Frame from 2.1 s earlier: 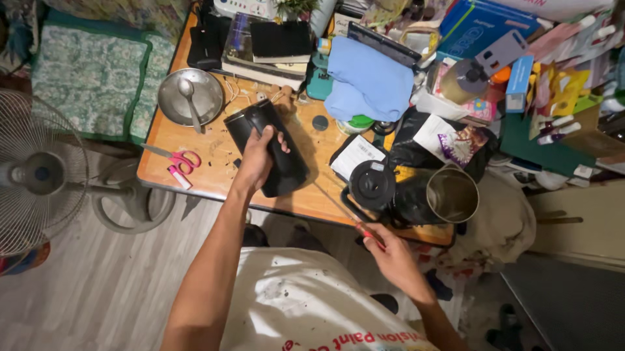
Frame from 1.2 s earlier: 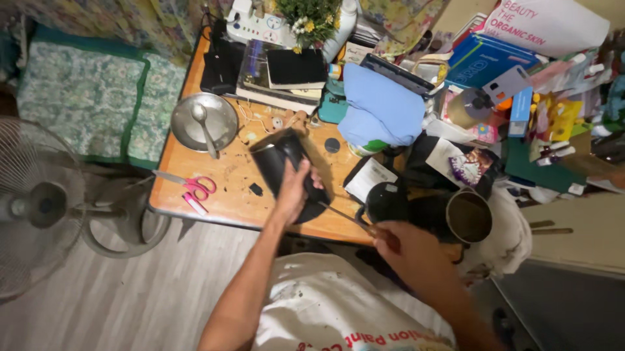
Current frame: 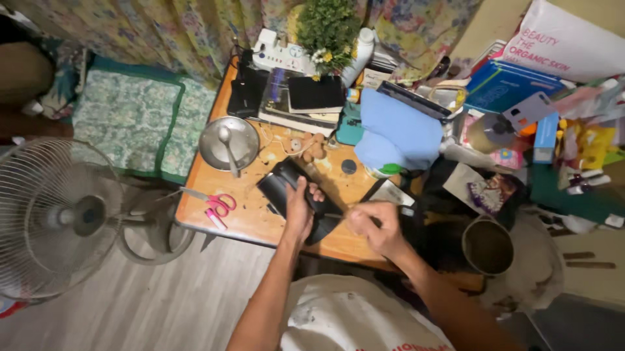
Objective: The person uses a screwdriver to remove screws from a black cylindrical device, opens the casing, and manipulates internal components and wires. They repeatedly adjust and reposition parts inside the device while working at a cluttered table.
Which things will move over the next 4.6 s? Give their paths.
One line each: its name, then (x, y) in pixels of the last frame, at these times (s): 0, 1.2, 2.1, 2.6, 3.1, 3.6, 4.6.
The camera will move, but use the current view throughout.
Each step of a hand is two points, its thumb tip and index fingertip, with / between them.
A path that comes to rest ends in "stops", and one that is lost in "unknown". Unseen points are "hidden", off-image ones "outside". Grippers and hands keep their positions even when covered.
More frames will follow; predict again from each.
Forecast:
black electric kettle body: (298, 200) (293, 213) stops
red-handled screwdriver: (350, 216) (366, 216) (371, 206) (362, 204) (359, 202) (354, 206) (350, 208)
left hand: (303, 176)/(303, 180) (308, 185)/(305, 182) (304, 183)/(301, 182) (300, 181)/(296, 179) (293, 181)/(289, 180) stops
right hand: (354, 211)/(361, 228) (375, 221)/(390, 207) (382, 204)/(383, 199) (373, 211)/(372, 183) (372, 198)/(382, 184) (362, 210)/(353, 187) (372, 208)/(357, 192)

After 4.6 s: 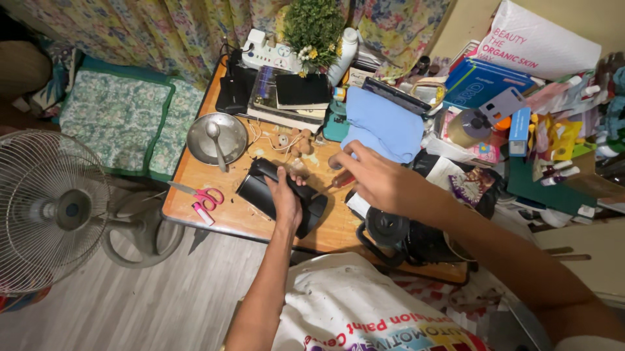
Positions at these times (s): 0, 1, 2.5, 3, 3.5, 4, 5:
black electric kettle body: (279, 197) (280, 196) (287, 196) (297, 194) stops
red-handled screwdriver: (334, 184) (336, 185) (377, 173) (343, 195) (338, 185) (331, 172) (331, 172)
black plastic handle cover: (283, 176) (283, 177) (287, 178) (302, 181) (304, 179) (308, 178) (315, 178)
left hand: (282, 168)/(280, 166) (281, 167)/(280, 167) (282, 170)/(281, 169) (287, 180)/(302, 175) (299, 179)/(305, 174) (297, 177)/(301, 173) (314, 183)/(318, 177)
right hand: (355, 186)/(340, 168) (341, 192)/(332, 165) (394, 172)/(396, 169) (352, 199)/(354, 191) (342, 189)/(337, 177) (331, 201)/(332, 185) (322, 197)/(326, 175)

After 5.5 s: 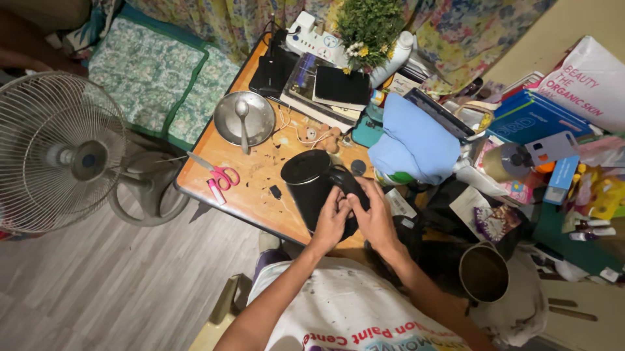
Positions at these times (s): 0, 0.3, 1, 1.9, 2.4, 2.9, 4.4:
black electric kettle body: (317, 193) (319, 192) (326, 197) (336, 200) (331, 203) (327, 205) (327, 212)
round kettle lid: (305, 167) (309, 168) (322, 171) (332, 169) (323, 171) (318, 179) (326, 189)
black plastic handle cover: (350, 185) (352, 185) (357, 185) (361, 183) (357, 188) (350, 198) (351, 216)
left hand: (350, 199)/(352, 184) (352, 202)/(351, 187) (361, 211)/(362, 199) (334, 197)/(316, 152) (336, 201)/(317, 176) (335, 209)/(305, 176) (333, 221)/(307, 184)
right hand: (351, 195)/(355, 178) (344, 193)/(354, 172) (347, 185)/(358, 175) (348, 185)/(359, 174) (344, 188)/(355, 177) (339, 202)/(348, 186) (344, 219)/(355, 207)

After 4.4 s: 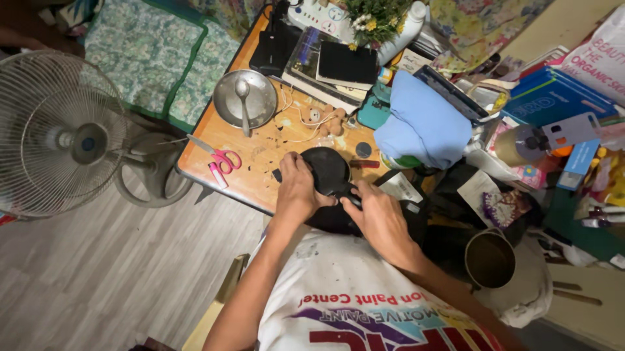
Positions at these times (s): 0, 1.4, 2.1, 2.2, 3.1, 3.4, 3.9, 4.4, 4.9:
black electric kettle body: (328, 193) (323, 188) (323, 190) (321, 190) (313, 188) (314, 188) (315, 187) (320, 187) (322, 188)
round kettle lid: (325, 170) (292, 130) stops
black plastic handle cover: (352, 197) (394, 164) (364, 172) (360, 171) (362, 160) stops
left hand: (334, 203)/(307, 165) (314, 200)/(302, 194) (308, 207)/(298, 200) (309, 207)/(299, 199) (305, 206)/(295, 198) (304, 206)/(296, 198) (305, 203)/(297, 194) (305, 200)/(300, 191) (304, 206)/(300, 194)
right hand: (345, 200)/(357, 188) (388, 125)/(373, 135) (353, 149)/(352, 147) (354, 148)/(355, 144) (339, 202)/(337, 196) (336, 203)/(335, 198) (335, 202)/(333, 199) (375, 165)/(375, 167) (361, 172)/(361, 168)

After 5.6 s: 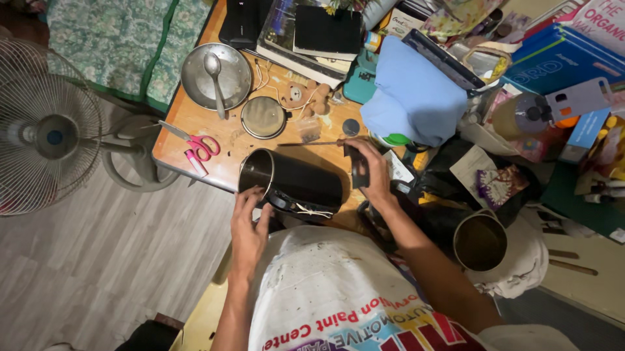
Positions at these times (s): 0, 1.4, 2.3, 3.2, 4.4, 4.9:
red-handled screwdriver: (332, 142) (332, 142) (332, 142) (335, 140) (365, 184) (364, 188)
black plastic handle cover: (355, 166) (341, 153) (311, 155) stops
left hand: (269, 204)/(263, 193) (262, 205)/(258, 195) (277, 199)/(269, 175) (282, 197)/(270, 180) (296, 201)/(290, 195) (294, 201)/(289, 195)
right hand: (357, 158)/(348, 142) (347, 162)/(349, 153) (297, 200)/(295, 176) (355, 145)/(349, 134) (394, 185)/(401, 163) (396, 187)/(405, 166)

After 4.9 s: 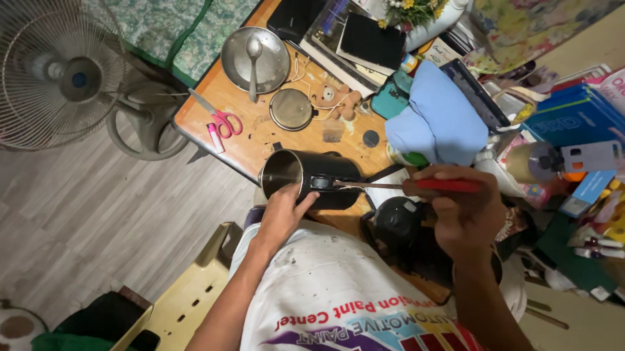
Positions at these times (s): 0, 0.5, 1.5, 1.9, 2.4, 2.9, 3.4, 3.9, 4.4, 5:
red-handled screwdriver: (408, 186) (402, 189) (395, 187) (379, 186) (388, 184) (368, 178) (384, 174) (378, 175) (363, 166) (367, 170)
left hand: (316, 194)/(311, 188) (315, 194)/(309, 188) (319, 191)/(301, 163) (330, 196)/(325, 171) (333, 191)/(329, 169) (335, 189)/(331, 167) (336, 185)/(331, 164) (329, 178)/(321, 156) (326, 176)/(317, 157) (325, 176)/(315, 157)
right hand: (435, 192)/(446, 176) (427, 197)/(439, 177) (413, 193)/(425, 170) (387, 200)/(392, 172) (400, 202)/(408, 176) (405, 196)/(388, 177) (407, 192)/(417, 164) (400, 191)/(416, 179) (381, 168)/(399, 146) (368, 182)/(366, 141)

